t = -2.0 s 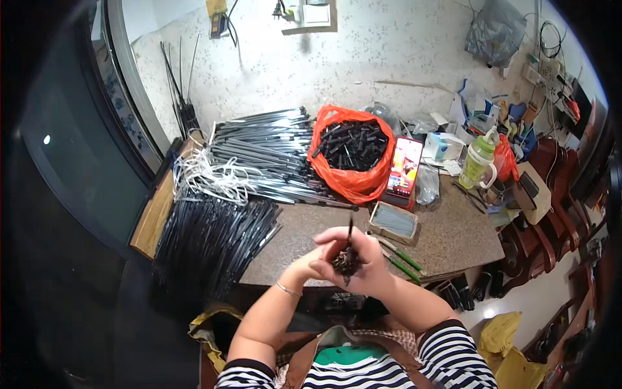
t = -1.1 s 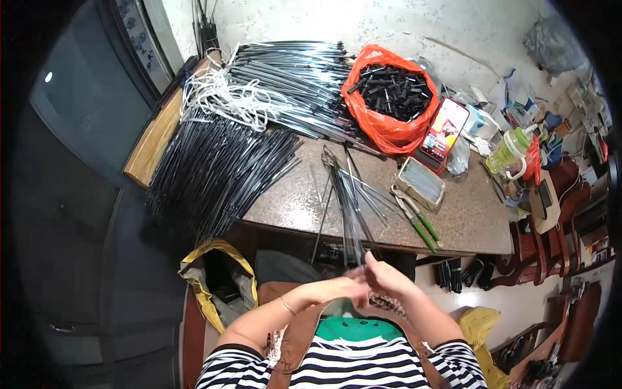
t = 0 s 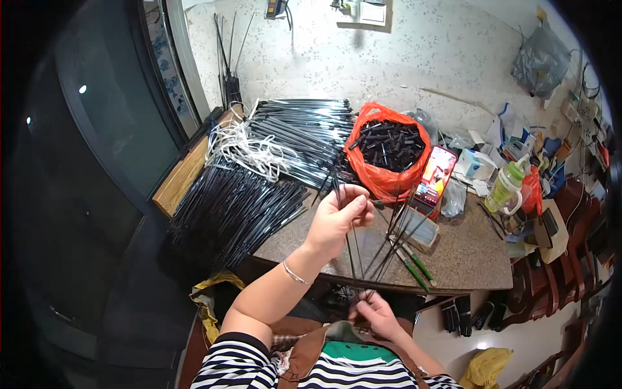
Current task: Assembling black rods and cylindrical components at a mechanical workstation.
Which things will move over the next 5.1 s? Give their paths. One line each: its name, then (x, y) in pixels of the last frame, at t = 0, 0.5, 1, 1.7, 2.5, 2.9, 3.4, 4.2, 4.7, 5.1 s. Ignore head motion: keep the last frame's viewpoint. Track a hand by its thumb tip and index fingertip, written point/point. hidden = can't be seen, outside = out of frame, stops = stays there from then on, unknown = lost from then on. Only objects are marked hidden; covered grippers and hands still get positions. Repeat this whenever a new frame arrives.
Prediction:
bundle of black umbrella ribs: (364, 238) (334, 222) (307, 206) (321, 203) (365, 233) (354, 239) (356, 239) (351, 233) (359, 229) (354, 237)
left hand: (365, 205)/(374, 203) (298, 191)/(315, 183) (304, 194)/(314, 199) (335, 212)/(344, 213) (361, 287)/(355, 282) (363, 243)/(368, 240) (362, 266)/(373, 247) (366, 256)/(375, 245) (358, 247)/(365, 243) (366, 245)/(373, 240)
right hand: (368, 310)/(361, 309) (396, 269)/(392, 264) (340, 299)/(341, 289) (324, 327)/(318, 314) (381, 210)/(378, 220) (371, 236)/(378, 230) (362, 269)/(362, 271) (367, 258)/(366, 262) (383, 264)/(382, 268) (368, 253)/(377, 239)

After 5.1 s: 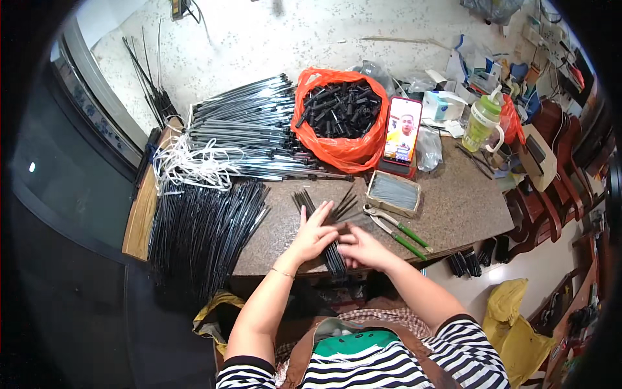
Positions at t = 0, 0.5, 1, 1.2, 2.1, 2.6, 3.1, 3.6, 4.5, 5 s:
bundle of black umbrella ribs: (327, 238) (334, 230) (335, 240) (331, 233) (334, 235) (330, 240) (327, 241) (332, 243) (341, 285) (316, 301)
thin silver wire: hidden hidden hidden hidden (353, 215) (348, 220) (334, 225) (343, 250) (358, 292) (307, 344)
left hand: (342, 245)/(349, 236) (350, 243)/(355, 237) (357, 254)/(363, 245) (355, 248)/(363, 241) (358, 234)/(363, 229) (358, 239)/(360, 234) (353, 243)/(357, 238) (353, 256)/(356, 245) (360, 313)/(360, 268) (337, 320)/(341, 289)
right hand: (346, 254)/(354, 231) (340, 227)/(331, 217) (319, 223)/(324, 201) (383, 196)/(389, 194) (369, 231)/(362, 220) (368, 237)/(358, 227) (362, 241)/(348, 228) (355, 251)/(342, 245) (371, 219)/(370, 217) (396, 216)/(394, 210)

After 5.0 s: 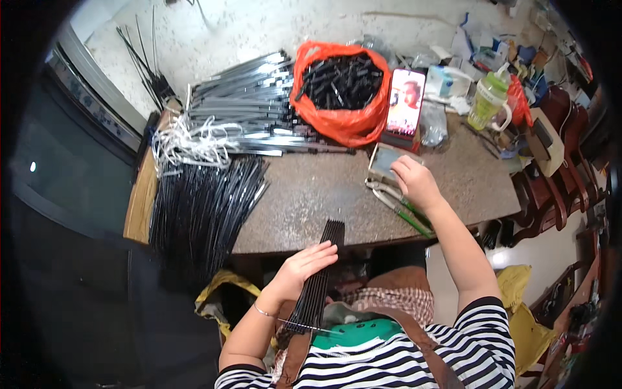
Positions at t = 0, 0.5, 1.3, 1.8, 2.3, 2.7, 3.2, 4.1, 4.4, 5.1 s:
bundle of black umbrella ribs: (315, 280) (313, 275) (313, 281) (311, 280) (308, 286) (309, 285) (331, 197) (386, 208) (380, 341) (363, 326)
metal umbrella shaft with black cap: hidden hidden hidden hidden hidden hidden hidden (150, 154) (270, 386) (334, 346)
thin silver wire: hidden (345, 219) (338, 221) (342, 228) (347, 235) (334, 225) hidden hidden (363, 301) (320, 299)
left hand: (337, 301)/(342, 267) (325, 275)/(335, 263) (328, 282)/(338, 269) (327, 286)/(336, 267) (325, 294)/(335, 271) (317, 288)/(335, 269) (352, 223)/(354, 209) (182, 143)/(135, 107) (258, 364)/(237, 277) (335, 323)/(315, 276)
right hand: (401, 188)/(399, 182) (362, 235)/(360, 229) (358, 236)/(357, 234) (386, 241)/(379, 234) (371, 248)/(361, 241) (360, 240)/(350, 232) (344, 230)/(325, 196) (442, 186)/(420, 141) (435, 326)/(412, 257) (373, 299)/(369, 252)

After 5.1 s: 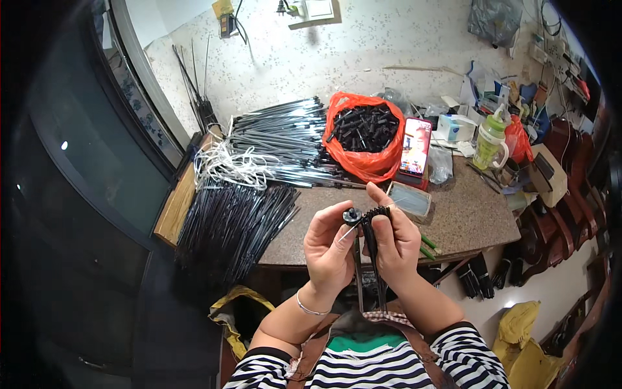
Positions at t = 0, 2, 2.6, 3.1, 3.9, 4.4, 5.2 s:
bundle of black umbrella ribs: (375, 253) (357, 201) (326, 254) (298, 257) (303, 251) (292, 259) (281, 260)
metal umbrella shaft with black cap: (358, 263) (350, 177) (326, 250) (296, 255) (303, 246) (294, 253) (284, 253)
green-handled pincers: (426, 247) (426, 247) (426, 247) (393, 219) (367, 267) (342, 288) (338, 288)
thin silver wire: (352, 229) (361, 156) (338, 248) (324, 264) (318, 249) hidden hidden
left hand: (360, 241)/(350, 213) (340, 171)/(364, 153) (360, 263)/(347, 260) (341, 268)/(320, 263) (337, 257)/(321, 255) (329, 268)/(313, 261) (307, 264)/(298, 249)
right hand: (380, 229)/(378, 205) (364, 192)/(365, 177) (343, 259)/(349, 250) (396, 253)/(401, 231) (400, 306)/(405, 294) (370, 316)/(360, 309) (365, 317)/(359, 318)

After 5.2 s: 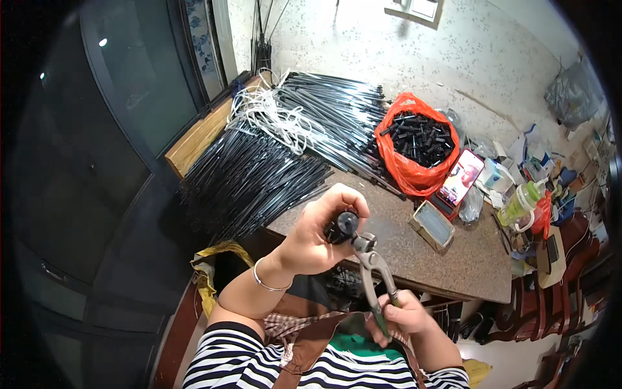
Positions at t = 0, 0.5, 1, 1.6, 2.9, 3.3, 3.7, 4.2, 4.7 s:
bundle of black umbrella ribs: (337, 231) (340, 229) (341, 236) (360, 220) (442, 215) (442, 197) (460, 200) (473, 187) (460, 190)
metal umbrella shaft with black cap: (345, 224) (345, 222) (343, 226) (362, 213) (449, 198) (462, 150) (481, 190) (470, 169) (479, 155)
green-handled pincers: (376, 282) (373, 277) (369, 277) (411, 228) (441, 254) stops
thin silver wire: hidden hidden hidden hidden (429, 209) (443, 198) (453, 189) (459, 173) (441, 173)
left hand: (366, 247)/(367, 225) (387, 273)/(377, 223) (393, 262)/(374, 235) (401, 243)/(396, 206) (448, 233)/(460, 199) (458, 180)/(458, 158) (440, 141)/(438, 137) (428, 134)/(428, 125) (500, 137)/(510, 134)
right hand: (391, 321)/(381, 320) (380, 318)/(370, 295) (367, 319)/(362, 317) (422, 270)/(422, 264) (436, 238)/(438, 220) (460, 195)/(469, 185) (463, 211)/(473, 201) (467, 197)/(476, 182) (453, 200)/(462, 187)

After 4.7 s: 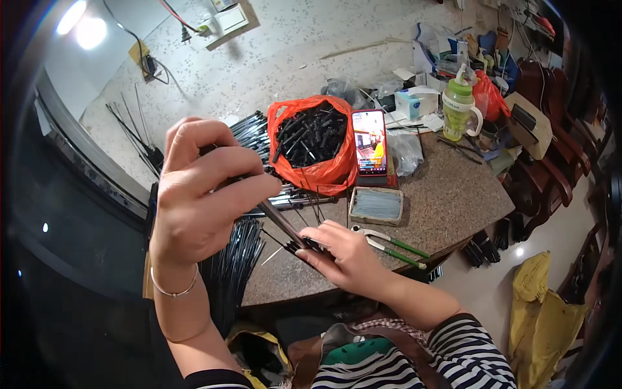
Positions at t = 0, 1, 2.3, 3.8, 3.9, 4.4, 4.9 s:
bundle of black umbrella ribs: (313, 248) (292, 292) (289, 300) (306, 303) (308, 302) (303, 296) (293, 300)
metal umbrella shaft with black cap: (282, 222) (280, 232) (268, 247) (303, 270) (301, 273) (286, 259) (272, 263)
black plastic cylindrical runner: (222, 163) (278, 229) (276, 264) (302, 281) (302, 281) (292, 272) (282, 277)
thin silver wire: (274, 255) hidden hidden hidden hidden (310, 283) hidden
left hand: (259, 211)/(273, 188) (300, 275)/(266, 225) (290, 286)/(275, 270) (304, 301)/(297, 293) (303, 302)/(294, 295) (295, 296)/(288, 289) (283, 292)/(276, 287)
right hand: (311, 264)/(313, 244) (302, 275)/(310, 261) (306, 286)/(294, 273) (316, 298)/(310, 284) (316, 302)/(308, 288) (310, 294)/(298, 277) (301, 299)/(291, 285)

